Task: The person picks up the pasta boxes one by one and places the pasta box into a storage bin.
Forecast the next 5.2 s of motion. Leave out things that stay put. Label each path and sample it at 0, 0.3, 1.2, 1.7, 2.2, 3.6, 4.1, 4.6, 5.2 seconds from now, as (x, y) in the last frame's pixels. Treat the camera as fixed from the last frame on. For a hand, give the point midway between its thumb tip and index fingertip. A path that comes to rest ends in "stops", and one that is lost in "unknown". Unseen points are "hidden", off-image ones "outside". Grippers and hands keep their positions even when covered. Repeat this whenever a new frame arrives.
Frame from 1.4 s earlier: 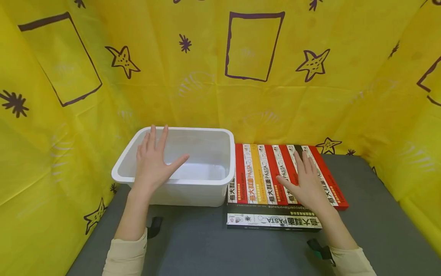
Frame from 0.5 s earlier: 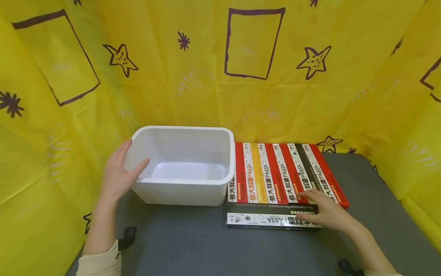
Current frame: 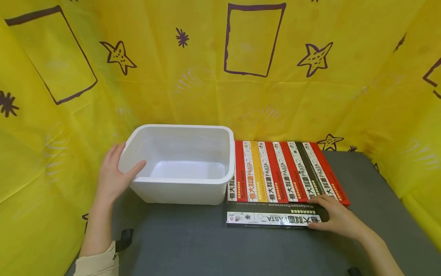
black pasta box: (274, 214) (274, 214) (274, 216) (275, 216) (272, 215) (221, 164) (215, 164) (210, 166) (199, 169)
right hand: (306, 216) (306, 218) (305, 222) (306, 222) (307, 215) (259, 162) (248, 156) (235, 154) (223, 159)

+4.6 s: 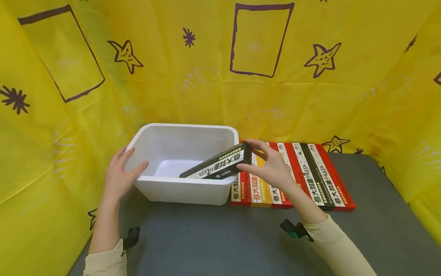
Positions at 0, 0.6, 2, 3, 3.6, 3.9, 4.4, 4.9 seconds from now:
black pasta box: (214, 166) (203, 169) (189, 176) stops
right hand: (240, 154) (228, 159) (265, 170) (312, 180) (343, 190) (346, 194) stops

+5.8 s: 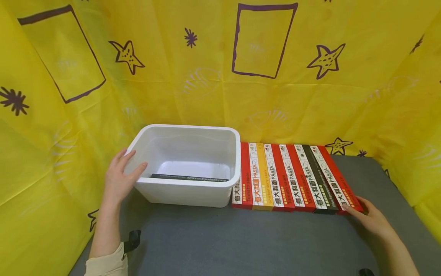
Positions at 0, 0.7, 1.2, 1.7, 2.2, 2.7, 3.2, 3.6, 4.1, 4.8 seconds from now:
red pasta box: (334, 176) (334, 177) (336, 176) (339, 174) (343, 172) (346, 171) (348, 163) (323, 154) (289, 146) (245, 155)

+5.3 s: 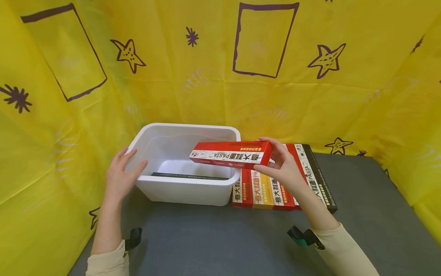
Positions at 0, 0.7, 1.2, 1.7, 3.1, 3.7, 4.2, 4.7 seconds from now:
red pasta box: (231, 154) (220, 161) (215, 159) (205, 159) (193, 167) stops
right hand: (256, 152) (231, 156) (233, 149) (232, 151) (264, 162) (290, 175) (311, 181) (322, 192)

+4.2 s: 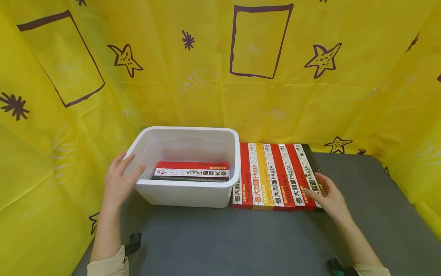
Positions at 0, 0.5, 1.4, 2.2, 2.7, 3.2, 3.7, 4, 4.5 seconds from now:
black pasta box: (313, 172) (314, 174) (313, 175) (315, 174) (318, 173) (321, 170) (324, 169) (326, 166) (310, 160)
right hand: (311, 181) (322, 192) (320, 198) (324, 198) (328, 191) (333, 183) (338, 180) (341, 179) (334, 175)

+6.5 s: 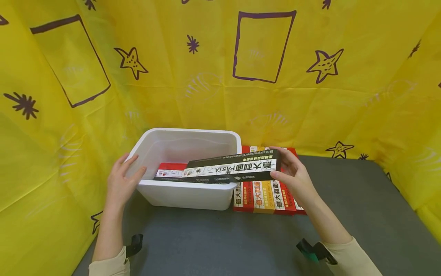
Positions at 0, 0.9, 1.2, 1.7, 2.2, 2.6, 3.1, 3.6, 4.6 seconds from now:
black pasta box: (231, 168) (208, 171) (200, 172) (190, 178) stops
red pasta box: (291, 153) (291, 153) (291, 153) (291, 153) (291, 153) (291, 153) (291, 153) (291, 153) (298, 178)
right hand: (269, 160) (237, 162) (235, 164) (241, 167) (257, 171) (272, 175) (293, 183) (304, 192) (303, 200)

